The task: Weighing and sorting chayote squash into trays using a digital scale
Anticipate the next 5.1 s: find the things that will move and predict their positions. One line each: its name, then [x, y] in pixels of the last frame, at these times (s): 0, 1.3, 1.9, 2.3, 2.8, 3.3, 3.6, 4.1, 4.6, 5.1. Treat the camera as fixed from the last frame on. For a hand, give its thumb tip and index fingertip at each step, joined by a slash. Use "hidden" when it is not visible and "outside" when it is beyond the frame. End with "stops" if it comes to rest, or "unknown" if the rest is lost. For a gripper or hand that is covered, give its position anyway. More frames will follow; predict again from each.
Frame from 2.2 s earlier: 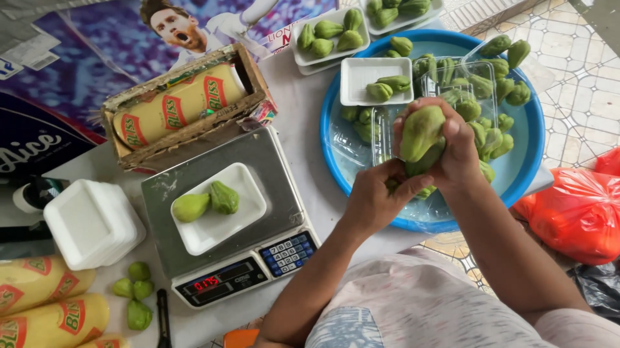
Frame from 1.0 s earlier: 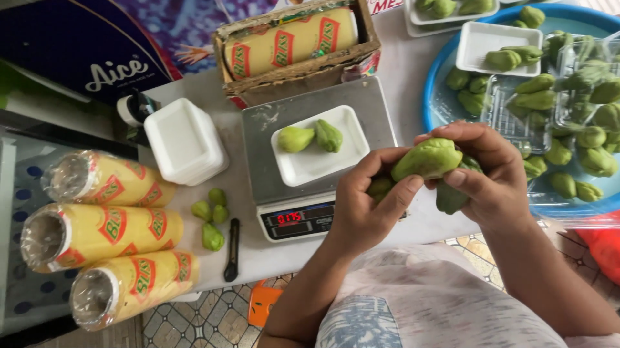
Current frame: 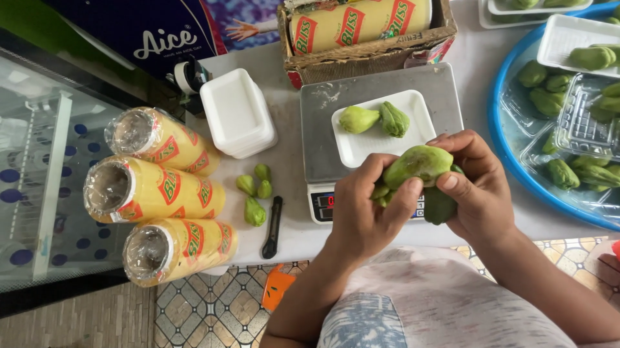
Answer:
large light green chayote: [418, 165] [294, 173] [320, 164] [338, 158] [360, 150] [394, 153] [407, 160] [404, 163] [404, 162] [396, 155]
dark green chayote: [441, 200] [382, 187] [401, 185] [410, 165] [416, 152] [444, 171] [437, 178] [436, 182] [436, 182] [434, 191]
small olive green chayote: [381, 194] hidden [291, 161] stops
left hand: [415, 182]/[403, 176] [299, 184]/[292, 182] [294, 176]/[294, 175] [274, 160]/[268, 159] [344, 158]/[343, 139] [388, 180]/[373, 159] [396, 185]/[386, 175] [397, 190]/[385, 182] [398, 190]/[383, 179] [373, 168]/[373, 143]
right hand: [445, 179]/[441, 152] [362, 175]/[356, 161] [403, 172]/[391, 163] [423, 159]/[415, 154] [417, 161]/[413, 146] [450, 161]/[432, 136] [414, 179]/[416, 144] [443, 141]/[412, 147] [406, 176]/[413, 154] [424, 158]/[418, 169]

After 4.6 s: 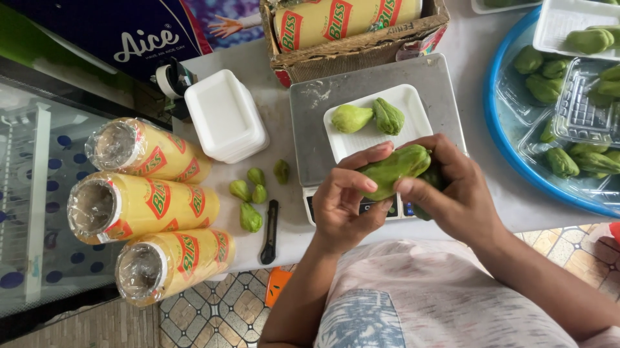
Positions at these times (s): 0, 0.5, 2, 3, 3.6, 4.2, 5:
large light green chayote: [394, 171] [386, 164] [393, 168] [342, 139] [360, 136] stops
dark green chayote: [428, 189] [426, 199] [461, 190] [528, 206] [491, 183] [448, 129] [407, 102]
left hand: [389, 202]/[372, 192] [360, 181]/[360, 152] [366, 177]/[371, 155] [348, 155]/[330, 130] [361, 150]/[349, 126] [362, 150]/[348, 133] [363, 152]/[347, 132]
right hand: [397, 184]/[403, 160] [415, 165]/[409, 175] [456, 148]/[442, 136] [515, 164]/[515, 180] [499, 167]/[493, 156] [445, 128]/[460, 101] [399, 98]/[410, 89]

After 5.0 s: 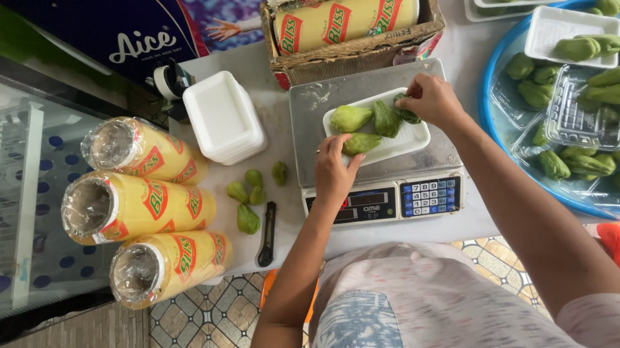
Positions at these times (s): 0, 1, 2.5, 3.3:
dark green chayote: [408, 108] [411, 106] [461, 109] [596, 149]
ridged medium green chayote: [386, 119] [386, 119] [399, 118] [513, 118]
left hand: [364, 156]/[348, 137] [244, 172]/[263, 181] [388, 117]/[404, 110] [530, 103]/[507, 102]
right hand: [399, 104]/[409, 96] [475, 100]/[462, 94] [468, 121]/[468, 101] [583, 163]/[602, 140]

